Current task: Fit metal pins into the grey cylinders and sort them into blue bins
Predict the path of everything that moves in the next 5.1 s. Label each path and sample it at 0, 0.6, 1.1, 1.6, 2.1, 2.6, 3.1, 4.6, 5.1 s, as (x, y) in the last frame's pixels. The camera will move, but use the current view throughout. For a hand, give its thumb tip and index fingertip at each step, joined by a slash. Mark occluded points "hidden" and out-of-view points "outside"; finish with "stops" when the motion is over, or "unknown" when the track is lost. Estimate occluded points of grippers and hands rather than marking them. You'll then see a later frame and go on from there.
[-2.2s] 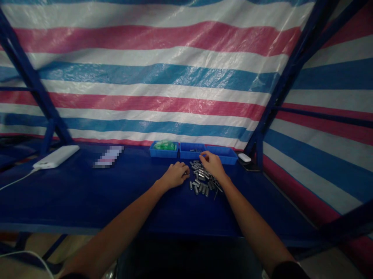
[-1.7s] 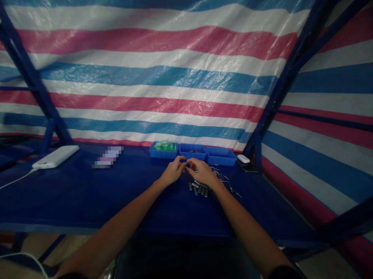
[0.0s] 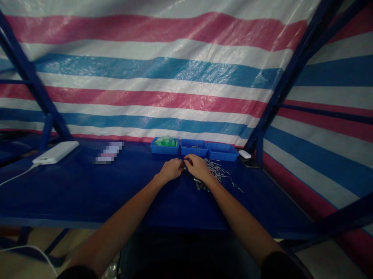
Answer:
grey cylinder: hidden (186, 158) (189, 153) (184, 146) stops
grey cylinder: hidden hidden hidden (197, 177) (197, 177) (197, 177) (195, 170) (194, 168) (192, 152)
left hand: (183, 168)/(183, 167) (186, 159)/(186, 156) (187, 157)/(187, 163) (194, 176)/(196, 170) (194, 178)/(197, 177) (193, 178)/(196, 179) (192, 170)/(194, 172) (193, 163)/(189, 175) (195, 182)/(203, 181)
right hand: (186, 162)/(184, 161) (188, 157)/(187, 163) (189, 149)/(189, 154) (251, 159)/(263, 155) (243, 163)/(252, 160) (243, 163)/(253, 161) (244, 160)/(253, 159) (197, 169)/(196, 171) (196, 136)/(197, 130)

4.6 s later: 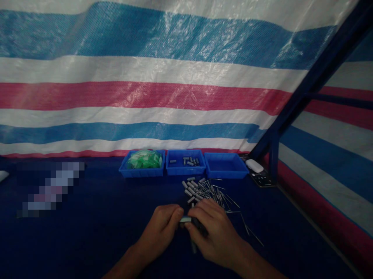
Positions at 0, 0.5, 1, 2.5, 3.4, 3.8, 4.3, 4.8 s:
grey cylinder: (185, 220) (181, 187) (178, 161) hidden hidden hidden hidden hidden
grey cylinder: hidden (196, 222) (193, 223) (181, 213) (186, 204) hidden hidden hidden
left hand: (183, 207)/(178, 229) (188, 246)/(202, 242) (189, 222)/(189, 227) (181, 203)/(182, 217) (183, 206)/(184, 208) (185, 209)/(192, 197) (180, 208)/(181, 206) (180, 204)/(178, 203)
right hand: (189, 222)/(189, 225) (186, 160)/(188, 147) (212, 198)/(211, 188) (187, 222)/(186, 215) (187, 216)/(185, 206) (201, 170)/(205, 153) (190, 198)/(187, 192) (184, 213)/(182, 206)

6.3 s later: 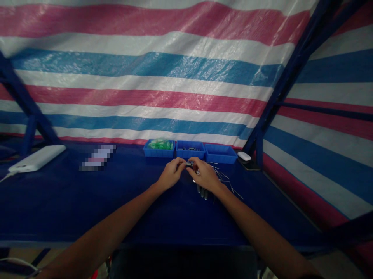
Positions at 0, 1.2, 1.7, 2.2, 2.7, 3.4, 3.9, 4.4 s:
grey cylinder: hidden (186, 174) (188, 171) (181, 165) (183, 168) (186, 165) hidden hidden
left hand: (185, 164)/(187, 165) (187, 175)/(185, 172) (186, 171)/(185, 172) (182, 160)/(184, 170) (182, 161)/(181, 174) (184, 164)/(184, 167) (185, 172)/(185, 172) (183, 172)/(184, 169)
right hand: (189, 169)/(188, 163) (239, 154)/(249, 149) (236, 162)/(241, 158) (184, 168)/(182, 166) (185, 171)/(185, 170) (189, 168)/(187, 167) (192, 148)/(193, 149) (186, 163)/(186, 165)

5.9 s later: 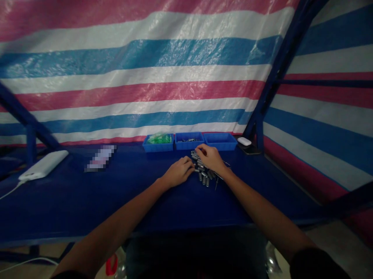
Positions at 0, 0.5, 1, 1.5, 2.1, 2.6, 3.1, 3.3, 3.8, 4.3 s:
grey cylinder: hidden hidden hidden (181, 156) (184, 142) hidden hidden hidden hidden hidden
left hand: (194, 169)/(195, 171) (181, 156)/(181, 165) (193, 171)/(190, 167) (178, 155)/(180, 160) (182, 158)/(183, 158) (184, 163)/(185, 161) (184, 163)/(185, 161) (185, 162)/(186, 158) (180, 156)/(181, 163) (188, 162)/(188, 162)
right hand: (196, 151)/(195, 152) (186, 163)/(185, 161) (194, 146)/(195, 145) (186, 160)/(182, 155) (186, 143)/(185, 140) (202, 155)/(201, 153) (197, 154)/(198, 153) (191, 159)/(190, 159) (189, 159)/(188, 159) (214, 134)/(213, 137)

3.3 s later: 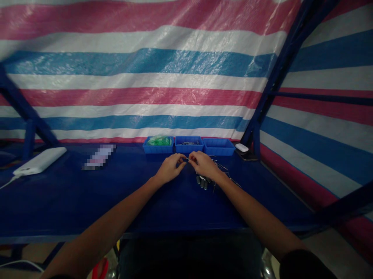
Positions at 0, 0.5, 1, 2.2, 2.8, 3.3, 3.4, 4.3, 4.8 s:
left hand: (185, 163)/(186, 159) (180, 157)/(181, 164) (188, 163)/(188, 164) (191, 165)/(190, 162) (190, 158)/(188, 158) (187, 162)/(191, 157) (187, 164)/(193, 160) (189, 158)/(185, 154) (187, 162)/(192, 156)
right hand: (190, 161)/(189, 161) (188, 160)/(187, 161) (214, 137)/(213, 140) (197, 158)/(196, 161) (195, 153)/(193, 154) (213, 144)/(217, 145) (221, 143)/(225, 144) (190, 164)/(188, 161) (198, 143)/(200, 135)

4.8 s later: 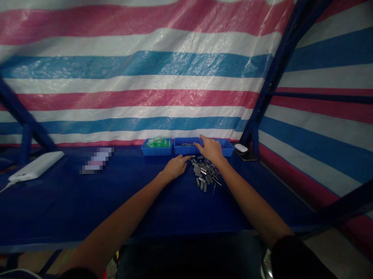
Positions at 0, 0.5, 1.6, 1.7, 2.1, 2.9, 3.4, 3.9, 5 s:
grey cylinder: hidden (187, 166) (191, 146) hidden hidden hidden hidden hidden hidden
left hand: (186, 164)/(191, 158) (185, 167)/(186, 166) (191, 164)/(193, 166) (192, 166)/(195, 162) (192, 165)/(192, 164) (187, 163)/(189, 165) (184, 159)/(187, 161) (183, 157)/(185, 160) (201, 162)/(200, 155)
right hand: (196, 144)/(199, 136) (192, 162)/(192, 160) (193, 146)/(194, 148) (195, 139)/(196, 141) (198, 149)/(197, 147) (199, 162)/(197, 161) (192, 151)/(191, 147) (190, 159)/(188, 158) (205, 157)/(204, 159)

